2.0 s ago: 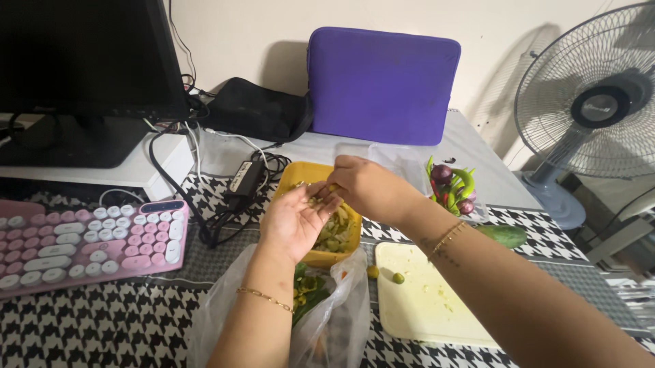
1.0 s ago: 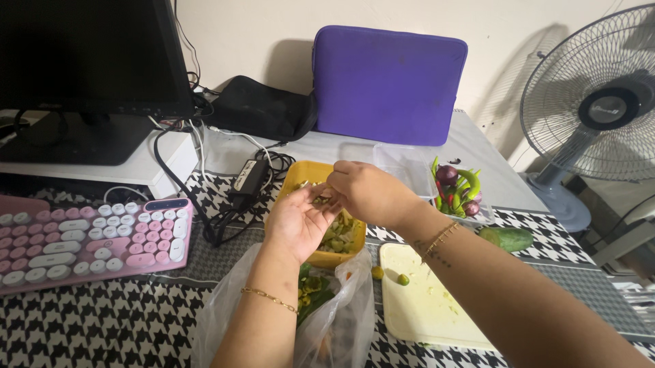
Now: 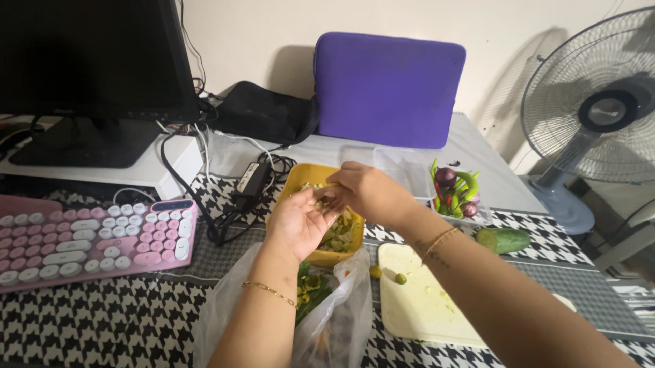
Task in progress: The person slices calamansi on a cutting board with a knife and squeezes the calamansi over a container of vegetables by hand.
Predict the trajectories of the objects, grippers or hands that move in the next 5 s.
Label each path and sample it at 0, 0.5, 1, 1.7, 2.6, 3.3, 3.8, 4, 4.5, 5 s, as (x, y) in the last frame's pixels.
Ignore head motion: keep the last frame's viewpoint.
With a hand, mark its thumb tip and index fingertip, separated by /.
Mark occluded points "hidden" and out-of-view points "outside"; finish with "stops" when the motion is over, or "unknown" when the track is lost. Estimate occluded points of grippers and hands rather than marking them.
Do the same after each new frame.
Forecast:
yellow-green calamansi half: hidden (323, 214) (313, 201) hidden hidden hidden hidden hidden hidden hidden
yellow-green calamansi half: (376, 272) (376, 272) (376, 272) (376, 272) (377, 273) (394, 246) (369, 193) (352, 192) (330, 193) hidden
left hand: (309, 187)/(326, 189) (314, 191)/(329, 195) (320, 186)/(332, 194) (324, 183)/(338, 183) (326, 252)/(323, 262) (302, 275)/(304, 271) (331, 179)/(337, 182) (323, 187)/(338, 191) (322, 188)/(335, 189) (317, 190)/(331, 190)
right hand: (338, 196)/(331, 183) (374, 209)/(371, 200) (390, 249)/(384, 240) (394, 259)/(388, 252) (391, 283)/(381, 269) (404, 261)/(397, 248) (376, 203)/(376, 185) (356, 202)/(357, 185) (336, 198)/(336, 189) (330, 196)/(333, 191)

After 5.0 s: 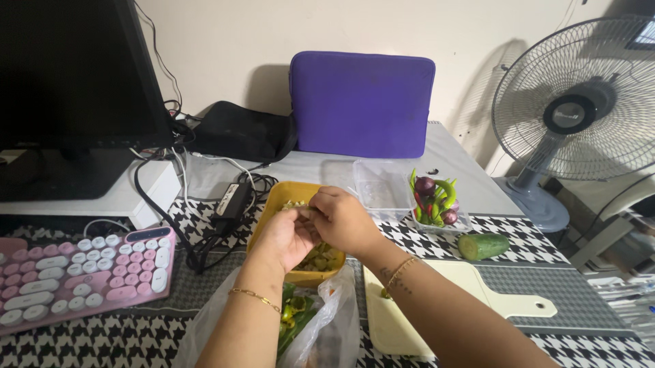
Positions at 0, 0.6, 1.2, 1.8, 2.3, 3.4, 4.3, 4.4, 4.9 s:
yellow-green calamansi half: hidden hidden hidden (319, 200) (322, 194) (311, 202) (316, 218) (318, 225) (325, 219)
left hand: (299, 208)/(313, 207) (300, 210)/(308, 209) (301, 208)/(309, 206) (305, 208)/(318, 208) (301, 207)/(318, 208) (295, 202)/(308, 203) (312, 238)/(323, 226) (311, 226)/(327, 221) (312, 204)/(335, 204)
right hand: (310, 216)/(313, 210) (305, 217)/(312, 220) (305, 217)/(312, 221) (321, 205)/(323, 199) (325, 203)/(318, 190) (318, 211)/(308, 193) (315, 227)/(310, 222) (316, 234)/(309, 230) (342, 239)/(314, 213)

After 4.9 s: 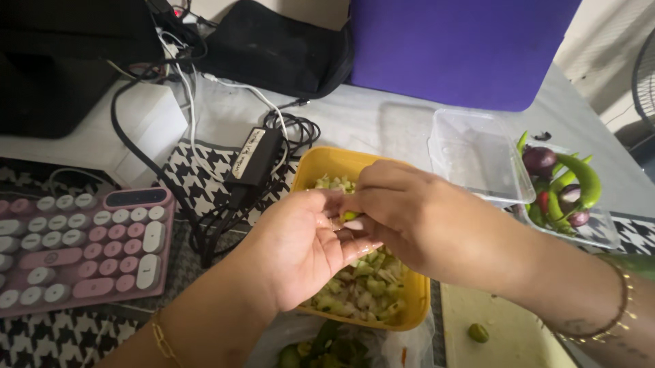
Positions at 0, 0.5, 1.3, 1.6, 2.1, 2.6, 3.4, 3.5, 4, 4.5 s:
yellow-green calamansi half: (350, 216) (353, 203) (353, 175) (347, 163) (334, 188) (327, 200) (318, 215) (319, 218) (317, 223) (326, 243)
left hand: (331, 195)/(359, 195) (339, 195)/(355, 199) (332, 170)/(352, 173) (331, 157)/(349, 160) (323, 186)/(336, 180) (312, 197)/(333, 197) (309, 196)/(330, 194) (306, 202)/(326, 198) (337, 197)/(336, 200) (369, 216)/(341, 227)
right hand: (369, 240)/(336, 207) (365, 223)/(348, 205) (372, 191)/(344, 172) (367, 175)/(336, 149) (343, 200)/(341, 189) (342, 208)/(341, 198) (332, 209)/(317, 192) (336, 207)/(323, 188) (370, 210)/(367, 202) (356, 197)/(364, 187)

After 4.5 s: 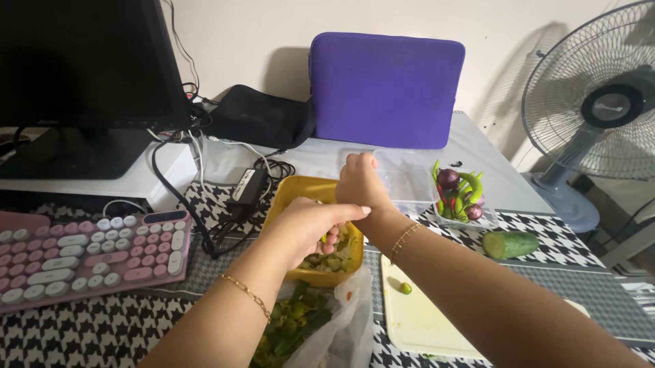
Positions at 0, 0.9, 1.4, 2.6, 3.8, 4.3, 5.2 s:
green calamansi half: (405, 288) (405, 288) (405, 288) hidden (324, 210) hidden hidden
left hand: (364, 213)/(338, 223) (317, 234)/(311, 236) (316, 255)/(323, 256) (320, 217)/(337, 216) (312, 214)/(325, 212) (313, 209)/(320, 210) (305, 211)/(309, 211)
right hand: (354, 198)/(361, 188) (360, 201)/(358, 196) (407, 278)/(401, 264) (345, 232)/(336, 218) (328, 221)/(325, 207) (316, 232)/(317, 220) (310, 227)/(319, 226)

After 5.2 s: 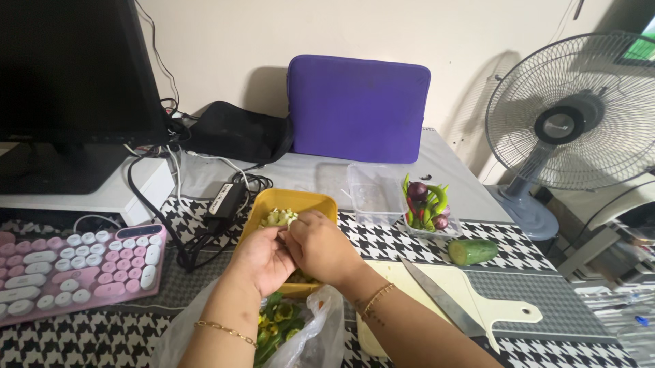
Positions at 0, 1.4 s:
right hand: (286, 239)/(295, 238) (313, 232)/(301, 223)

